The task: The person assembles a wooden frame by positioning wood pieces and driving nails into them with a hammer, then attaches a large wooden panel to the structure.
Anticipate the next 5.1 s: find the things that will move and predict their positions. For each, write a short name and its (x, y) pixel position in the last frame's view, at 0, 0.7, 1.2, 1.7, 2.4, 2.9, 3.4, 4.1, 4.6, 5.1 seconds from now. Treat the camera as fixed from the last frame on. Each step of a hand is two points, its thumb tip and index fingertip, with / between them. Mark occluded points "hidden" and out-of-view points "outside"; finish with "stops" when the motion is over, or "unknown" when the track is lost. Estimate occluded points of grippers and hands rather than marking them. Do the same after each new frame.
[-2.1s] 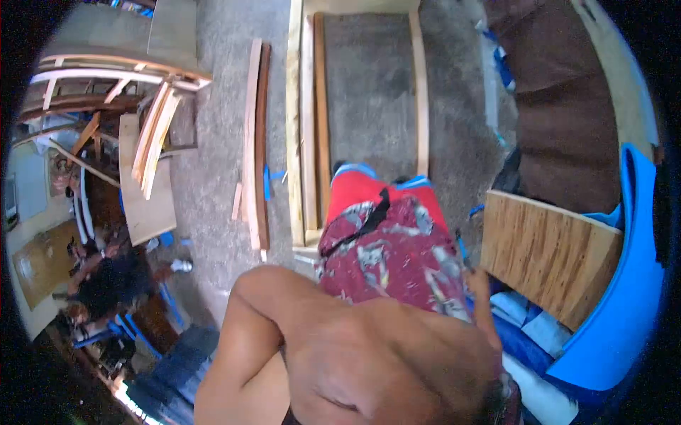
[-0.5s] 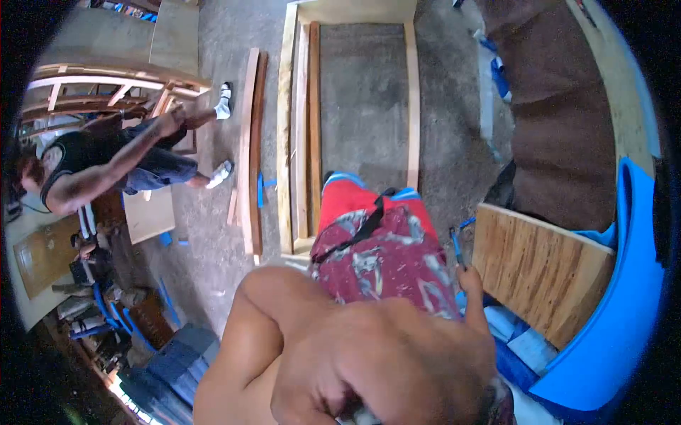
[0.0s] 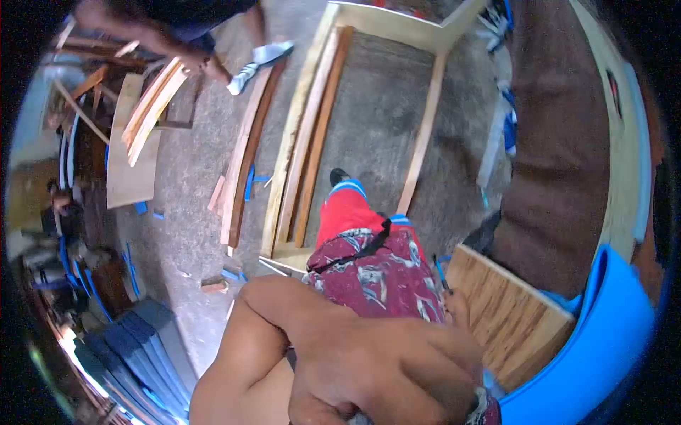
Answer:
blue-handled claw hammer: (441, 274) (466, 138) (462, 16) outside outside (432, 18) (432, 14) (425, 22) stops
long orange-brown wooden beam: (319, 133) (319, 133) (319, 133) (319, 133) (319, 133) (324, 132) (378, 133) (380, 124) (413, 140) (417, 135)
left hand: outside (271, 20)/(259, 21) unknown
right hand: (443, 290)/(448, 296) (477, 148)/(488, 159) (473, 19)/(482, 25) outside outside (439, 26)/(444, 26) (440, 16)/(438, 14) (418, 21)/(401, 24) (420, 27)/(408, 30) (411, 40)/(405, 43)

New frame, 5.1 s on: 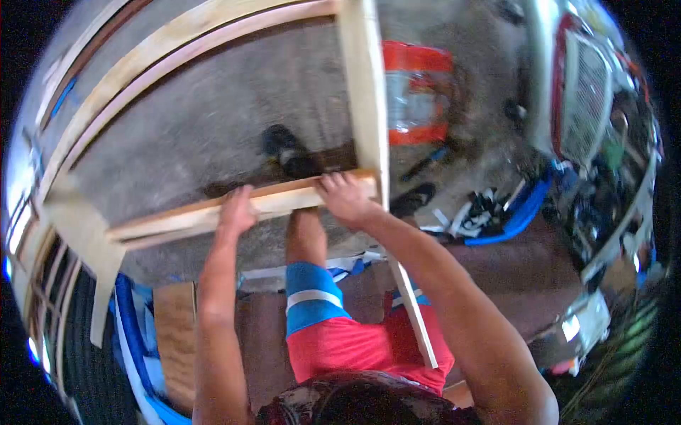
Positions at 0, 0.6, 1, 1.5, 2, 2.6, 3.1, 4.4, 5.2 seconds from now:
long orange-brown wooden beam: (229, 210) (278, 198) (303, 206) (325, 213) (330, 215) (370, 226) (362, 226) (310, 195) (349, 222)
left hand: (252, 214)/(250, 189) (263, 214)/(259, 186) (270, 220)/(264, 196) (347, 214)/(349, 186) (355, 202)/(353, 185) (382, 195)/(370, 179) (388, 197)/(370, 179) (377, 196)/(369, 176) (394, 196)/(393, 187)
right hand: (331, 202)/(322, 184) (363, 251)/(363, 235) (358, 194)/(360, 203) (358, 193)/(357, 206) (362, 189)/(355, 208) (418, 219)/(408, 220) (404, 214)/(397, 213) (411, 145)/(410, 143) (401, 196)/(394, 192)

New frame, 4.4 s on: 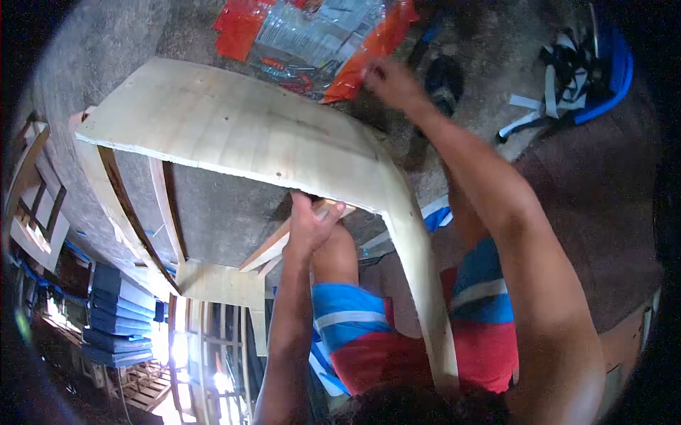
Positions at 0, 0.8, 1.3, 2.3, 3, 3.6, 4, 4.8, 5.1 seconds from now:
blue-handled claw hammer: (424, 42) (424, 42) (424, 42) (464, 59) (462, 203) (449, 213) (448, 212) (452, 230) (458, 235)
long orange-brown wooden beam: (279, 242) (322, 270) (326, 267) (338, 255) (325, 267) (331, 268) stops
left hand: (340, 206)/(321, 183) (350, 204)/(349, 185) (355, 195)/(347, 189) stops
right hand: (366, 76)/(370, 70) (367, 190)/(363, 183) (362, 192)/(357, 183) (456, 80)/(466, 79) (446, 221)/(443, 228) (436, 229)/(433, 234) (434, 230)/(429, 236) (453, 234)/(426, 256) (459, 236)/(431, 264)

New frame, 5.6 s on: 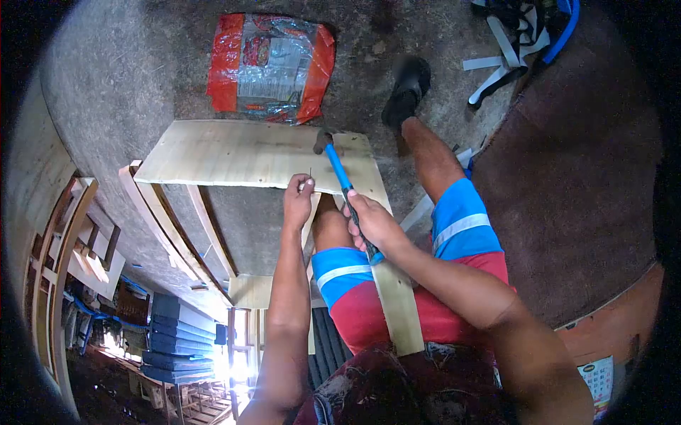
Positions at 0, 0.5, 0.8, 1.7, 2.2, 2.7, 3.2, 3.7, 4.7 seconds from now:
blue-handled claw hammer: (345, 186) (363, 184) (350, 189) (352, 171) (338, 185) (355, 189) (345, 191) (347, 192) (354, 158)
long orange-brown wooden beam: (305, 232) (307, 234) (307, 235) (307, 231) (305, 234) (312, 198) stops
left hand: (311, 181)/(310, 181) (312, 182)/(310, 180) (313, 181)/(311, 180) (310, 182)/(310, 181) (312, 182)/(310, 182) (325, 198)/(301, 173) (324, 194)/(301, 176) (327, 189)/(301, 176) (326, 188)/(294, 168)
right hand: (355, 189)/(348, 214) (370, 187)/(364, 211) (360, 193)/(356, 216) (358, 179)/(348, 206) (348, 188)/(346, 214) (360, 195)/(356, 219) (354, 196)/(352, 220) (353, 195)/(351, 219) (356, 170)/(351, 199)

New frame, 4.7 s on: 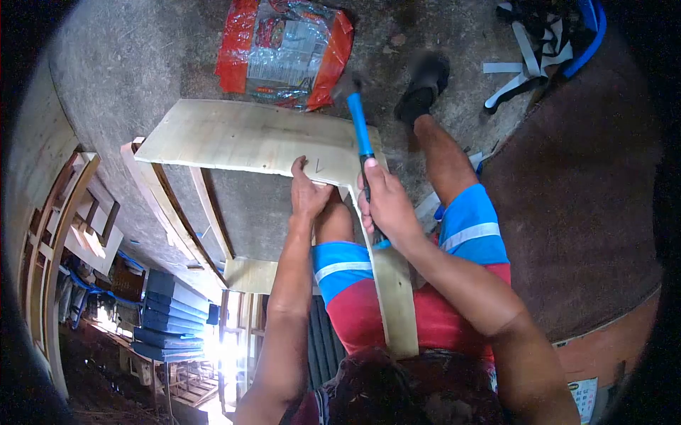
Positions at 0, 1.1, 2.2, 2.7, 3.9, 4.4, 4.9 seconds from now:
blue-handled claw hammer: (365, 153) (353, 183) (361, 176) (356, 172) (351, 177) (362, 152) (348, 187)
long orange-brown wooden beam: (320, 185) (319, 185) (285, 238) (285, 235) stops
left hand: (332, 180)/(300, 156) (333, 184)/(301, 160) (326, 186)/(285, 166) (328, 186)/(291, 160) (328, 183)/(296, 162) (328, 181)/(300, 160) (327, 181)/(307, 161)
right hand: (367, 167)/(358, 196) (361, 188)/(359, 219) (368, 179)/(365, 208) (362, 176)/(358, 206) (356, 182)/(355, 212) (359, 171)/(353, 199) (358, 182)/(358, 212)

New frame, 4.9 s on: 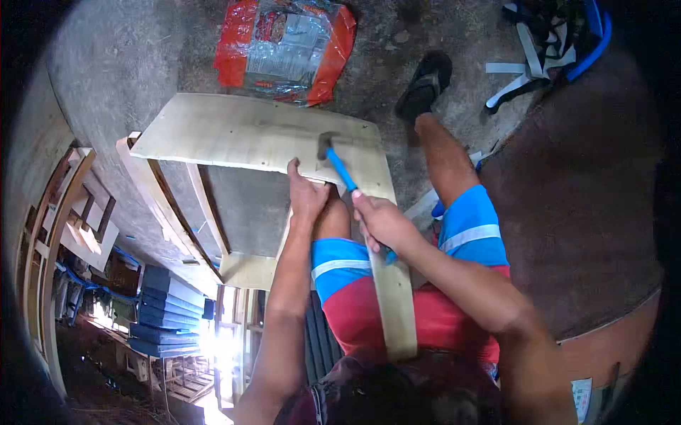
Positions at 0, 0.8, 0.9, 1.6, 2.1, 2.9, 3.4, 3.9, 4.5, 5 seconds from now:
blue-handled claw hammer: (350, 187) (360, 164) (343, 191) (348, 194) (366, 187) (410, 159) (357, 202) (417, 139) (392, 153) (395, 151)
long orange-brown wooden beam: (286, 231) (284, 231) (284, 231) (284, 230) (282, 230) (271, 239) (261, 250) (272, 212) stops
left hand: (327, 179)/(306, 158) (329, 179)/(297, 159) (328, 178)/(296, 159) (328, 180)/(293, 158) (328, 182)/(295, 161) (311, 180)/(289, 167) (307, 182)/(293, 173) (306, 70)/(301, 67) (284, 82)/(275, 83) (292, 83)/(288, 85)
right hand: (361, 182)/(360, 213) (361, 175)/(352, 205) (358, 183)/(355, 214) (361, 188)/(360, 219) (373, 185)/(365, 215) (417, 163)/(407, 192) (362, 209)/(369, 230) (413, 153)/(416, 171) (395, 164)/(398, 179) (396, 161)/(398, 176)

